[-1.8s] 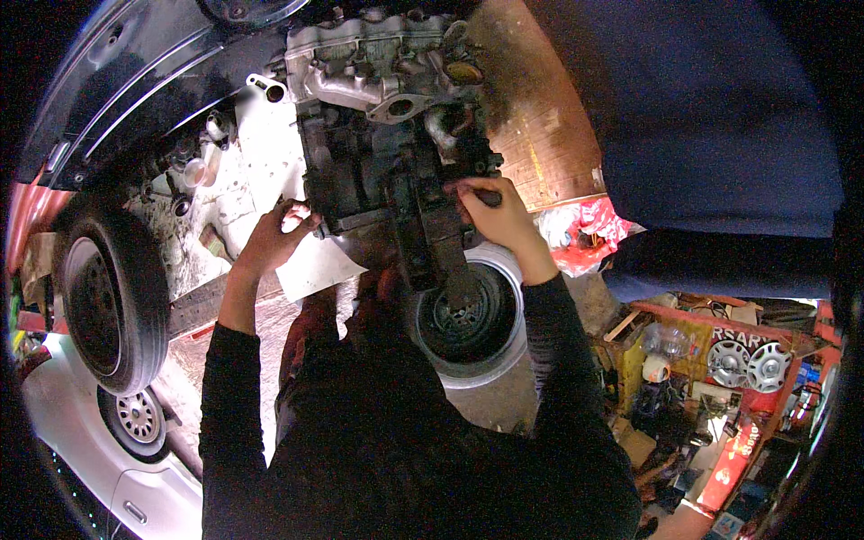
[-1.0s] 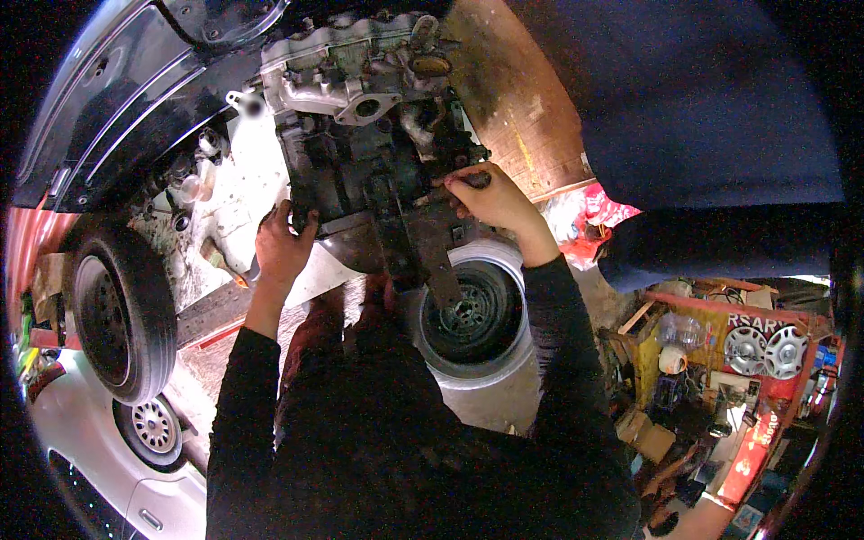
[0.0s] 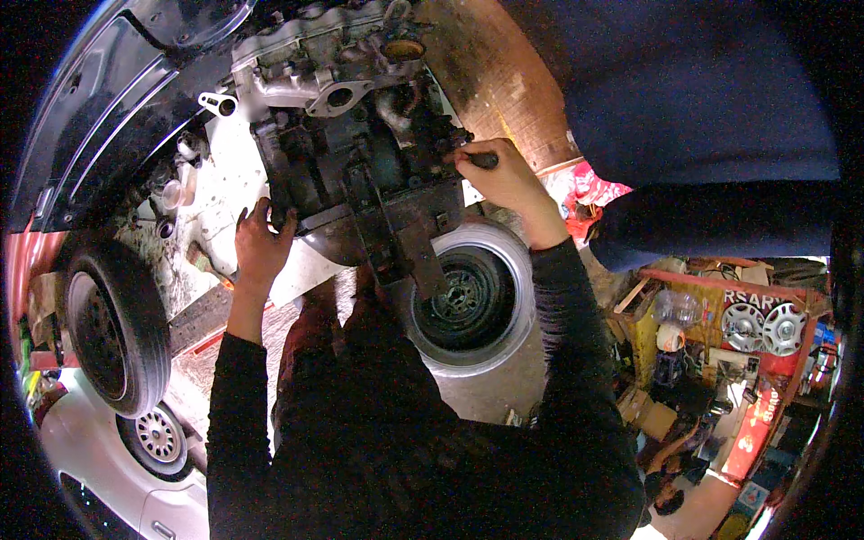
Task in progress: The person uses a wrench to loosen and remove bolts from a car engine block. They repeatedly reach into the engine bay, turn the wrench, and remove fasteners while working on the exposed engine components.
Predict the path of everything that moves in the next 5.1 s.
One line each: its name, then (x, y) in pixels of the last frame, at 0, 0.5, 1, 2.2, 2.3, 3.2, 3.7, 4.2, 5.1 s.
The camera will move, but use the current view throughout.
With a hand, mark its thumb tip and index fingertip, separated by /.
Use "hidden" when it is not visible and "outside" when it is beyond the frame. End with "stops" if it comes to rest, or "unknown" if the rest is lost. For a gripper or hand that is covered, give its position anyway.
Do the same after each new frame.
small wire brush with dark handle: (462, 159) (436, 161) (427, 162) (425, 159) (438, 147) (433, 164) (452, 155) (477, 140) (456, 47)
right hand: (462, 155)/(461, 148) (435, 156)/(434, 154) (426, 161)/(430, 153) (422, 160)/(426, 154) (422, 156)/(429, 148) (433, 166)/(432, 157) (444, 163)/(438, 155) (469, 140)/(466, 138) (448, 35)/(448, 38)

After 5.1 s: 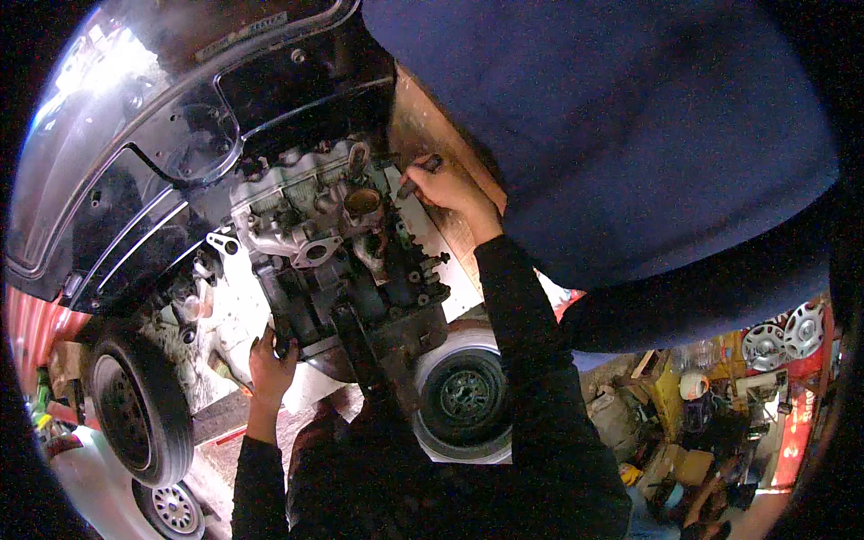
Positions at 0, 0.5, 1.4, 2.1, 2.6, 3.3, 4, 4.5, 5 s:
small wire brush with dark handle: (417, 175) (412, 163) (414, 159) (409, 178) (410, 178) (413, 173) (414, 179) (412, 178) (417, 155)
right hand: (407, 166)/(410, 167) (398, 165)/(404, 161) (396, 168)/(402, 161) (398, 175)/(403, 175) (404, 170)/(406, 173) (407, 170)/(408, 172) (399, 182)/(407, 174) (397, 178)/(406, 170) (405, 165)/(412, 157)

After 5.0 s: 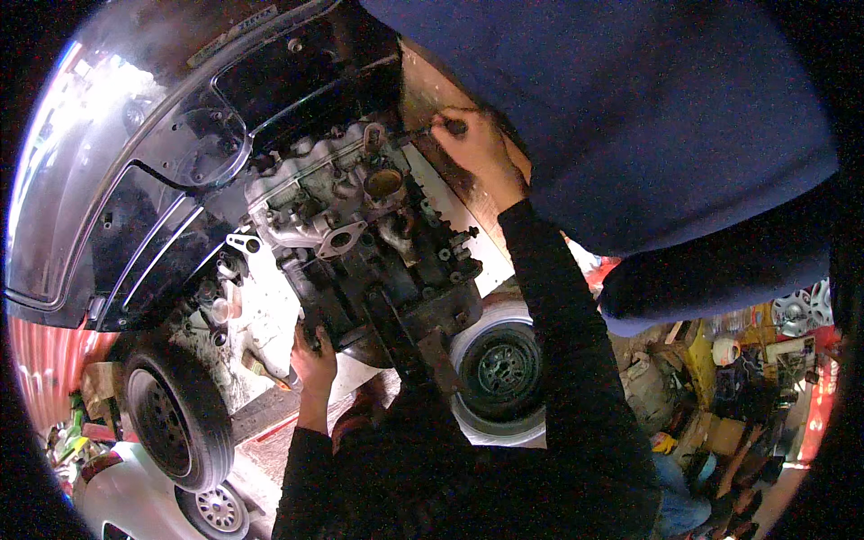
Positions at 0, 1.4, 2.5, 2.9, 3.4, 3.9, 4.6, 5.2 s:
small wire brush with dark handle: (437, 128) (432, 150) (427, 155) (429, 150) (437, 145) (434, 152) (470, 202) (483, 196)
right hand: (427, 139)/(432, 131) (419, 148)/(427, 145) (412, 159)/(425, 155) (411, 160)/(417, 156) (421, 157)/(415, 155) (426, 160)/(421, 159) (454, 210)/(446, 207) (469, 199)/(462, 195)

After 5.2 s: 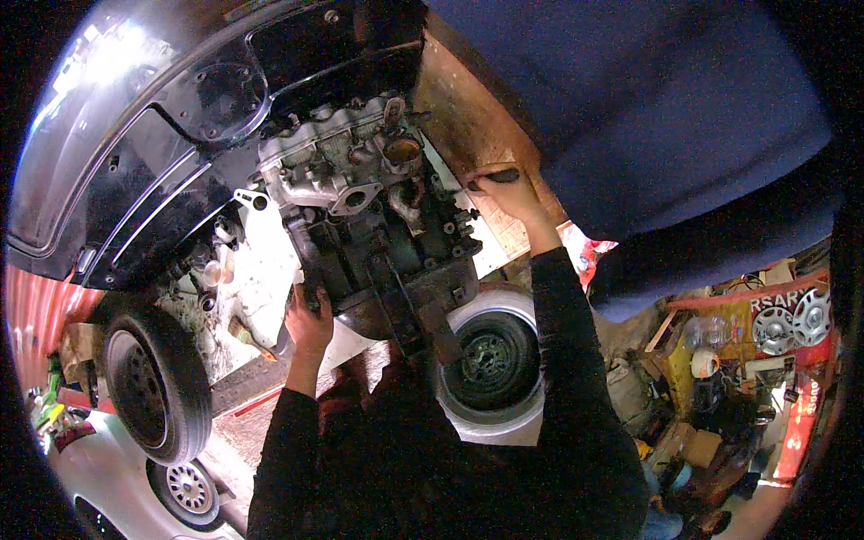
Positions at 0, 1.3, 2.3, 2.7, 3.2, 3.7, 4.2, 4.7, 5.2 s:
small wire brush with dark handle: (486, 180) (455, 215) (488, 197) (515, 227) (517, 235) (529, 239) (523, 242) (518, 251) (463, 226)
right hand: (473, 181)/(466, 177) (453, 221)/(450, 207) (472, 202)/(468, 201) (510, 216)/(496, 225) (514, 229)/(503, 236) (524, 233)/(519, 232) (518, 233)/(513, 234) (522, 241)/(514, 242) (451, 220)/(451, 213)

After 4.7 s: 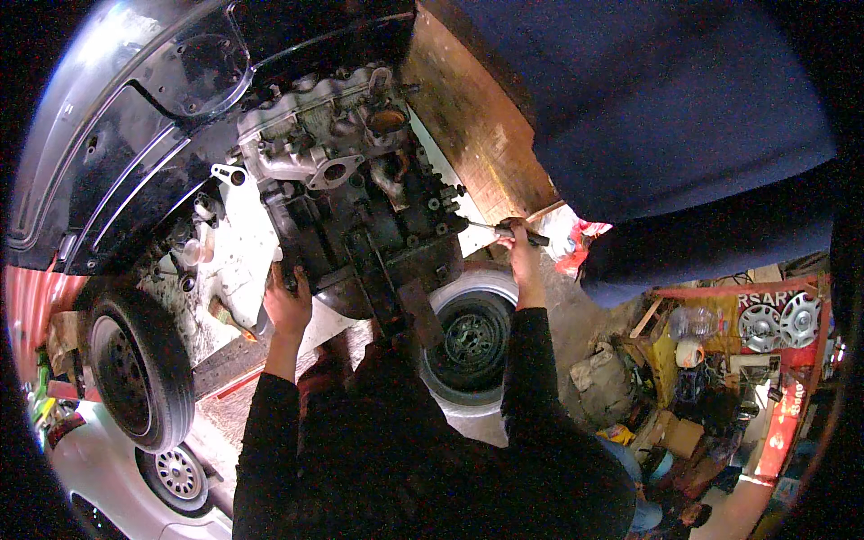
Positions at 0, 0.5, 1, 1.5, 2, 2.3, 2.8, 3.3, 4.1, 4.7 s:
small wire brush with dark handle: (508, 232) (452, 204) (458, 207) (455, 223) (464, 217) (461, 217) (477, 202) (464, 209) (439, 229) (441, 243)
left hand: (297, 268)/(287, 267) (298, 267)/(286, 263) (298, 269)/(285, 265) (300, 268)/(286, 261) (305, 267)/(289, 258) (303, 267)/(286, 260) (304, 269)/(286, 261) (303, 269)/(289, 265) (312, 268)/(292, 260) (323, 271)/(298, 248)
right hand: (513, 222)/(504, 223) (439, 197)/(440, 190) (439, 208)/(438, 205) (449, 224)/(445, 219) (452, 218)/(450, 220) (451, 216)/(449, 217) (461, 208)/(456, 211) (448, 213)/(444, 215) (437, 229)/(436, 220) (428, 247)/(432, 228)

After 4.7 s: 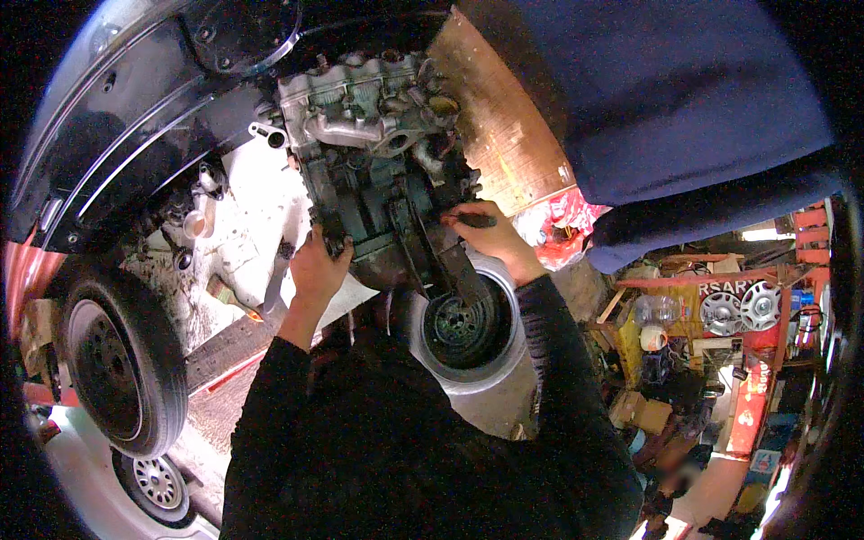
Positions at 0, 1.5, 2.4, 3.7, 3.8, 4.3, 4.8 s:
small wire brush with dark handle: (463, 219) (478, 191) (493, 209) (486, 207) (485, 195) (500, 205) (489, 204)
right hand: (452, 222)/(455, 205) (460, 191)/(457, 193) (482, 209)/(483, 219) (469, 206)/(469, 209) (469, 198)/(466, 198) (485, 206)/(484, 220) (480, 204)/(475, 209)

